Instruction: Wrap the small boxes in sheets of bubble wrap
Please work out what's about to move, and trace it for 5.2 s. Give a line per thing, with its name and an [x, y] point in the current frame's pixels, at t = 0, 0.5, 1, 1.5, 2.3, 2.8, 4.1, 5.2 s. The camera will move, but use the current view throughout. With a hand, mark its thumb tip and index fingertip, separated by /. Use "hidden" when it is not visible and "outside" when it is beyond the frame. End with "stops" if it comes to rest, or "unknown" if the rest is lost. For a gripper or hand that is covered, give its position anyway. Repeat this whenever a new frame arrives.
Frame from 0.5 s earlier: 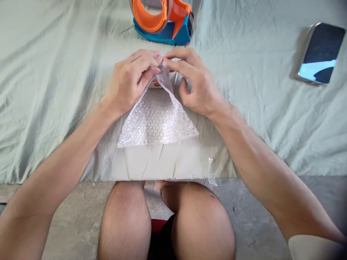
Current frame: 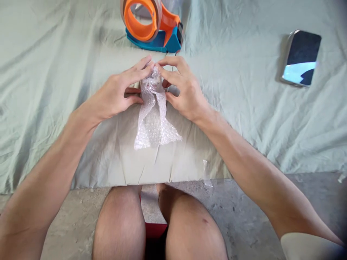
small box in clear bubble wrap: [154, 103] [151, 103] [151, 95] [156, 86] [157, 87] [156, 82] [153, 85] [156, 86]
left hand: [147, 101]/[157, 66] [149, 101]/[158, 66] [153, 95]/[157, 82] [156, 89]/[151, 87] [158, 93]/[155, 81] [162, 89]/[144, 85] [155, 77]/[142, 61] [150, 88]/[156, 82]
right hand: [157, 91]/[147, 72] [155, 92]/[151, 74] [153, 92]/[153, 80] unknown

